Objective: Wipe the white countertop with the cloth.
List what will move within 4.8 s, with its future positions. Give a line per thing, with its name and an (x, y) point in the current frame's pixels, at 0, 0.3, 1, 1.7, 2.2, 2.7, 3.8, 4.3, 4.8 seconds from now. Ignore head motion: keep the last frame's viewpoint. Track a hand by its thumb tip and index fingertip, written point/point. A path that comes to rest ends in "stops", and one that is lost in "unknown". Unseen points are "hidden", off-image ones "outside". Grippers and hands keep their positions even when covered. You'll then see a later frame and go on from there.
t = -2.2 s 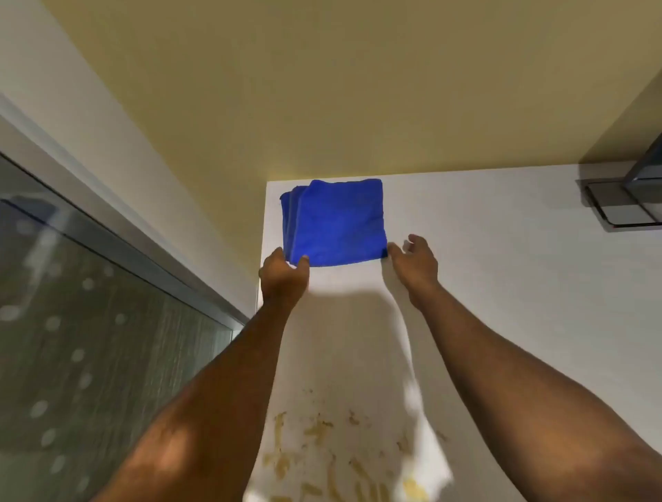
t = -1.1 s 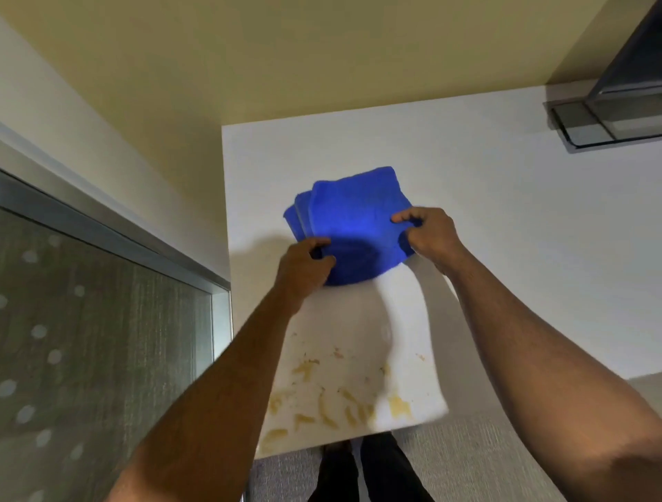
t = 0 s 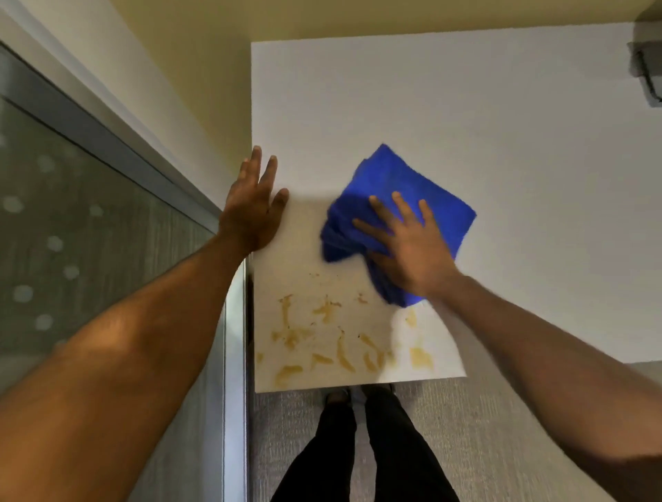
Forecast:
blue cloth: (396, 220) (398, 177) (378, 195) (388, 246) (365, 251) (344, 259) (463, 311) (456, 342) (456, 352)
left hand: (283, 192)/(269, 159) (280, 191)/(268, 161) (280, 185)/(272, 157) (273, 184)/(265, 155) (275, 186)/(272, 157) (276, 186)/(274, 158) (296, 218)/(270, 184) (294, 220)/(279, 187) (292, 219)/(276, 187)
right hand: (372, 245)/(362, 213) (354, 199)/(362, 163) (335, 219)/(339, 184) (362, 260)/(354, 227) (341, 261)/(330, 237) (318, 270)/(310, 238) (443, 309)/(447, 274) (449, 339)/(448, 305) (428, 349)/(430, 313)

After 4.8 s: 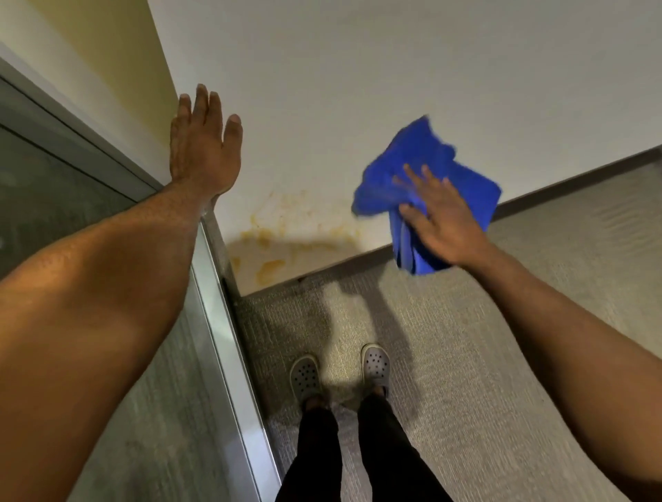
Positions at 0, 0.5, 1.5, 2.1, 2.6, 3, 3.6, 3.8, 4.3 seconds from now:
blue cloth: (426, 194) (396, 177) (355, 171) (255, 200) (239, 244) (261, 284) (419, 222) (468, 179) (468, 198)
left hand: (231, 118)/(206, 96) (237, 119)/(210, 94) (236, 119)/(217, 95) (217, 115)/(220, 95) (223, 97)/(230, 90) (215, 113)/(221, 93) (241, 126)/(229, 110) (250, 146)/(232, 122) (247, 159)/(226, 127)
right hand: (401, 205)/(394, 174) (364, 187)/(358, 155) (324, 180)/(324, 148) (237, 235)/(223, 206) (210, 272)/(230, 267) (254, 313)/(252, 305) (426, 215)/(405, 209) (476, 161)/(460, 172) (433, 199)/(456, 193)

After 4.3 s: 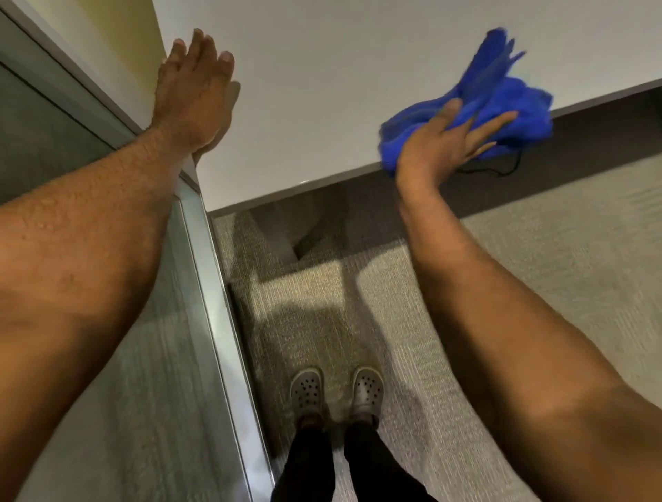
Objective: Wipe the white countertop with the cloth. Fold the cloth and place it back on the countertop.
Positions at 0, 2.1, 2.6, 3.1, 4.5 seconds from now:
blue cloth: (473, 112) (359, 112) (345, 65) outside outside
left hand: (226, 79)/(205, 46) (210, 24)/(203, 8) (219, 50)/(212, 26) (224, 62)/(199, 18) outside
right hand: (431, 112)/(459, 112) (331, 141)/(321, 105) (271, 72)/(309, 30) outside outside

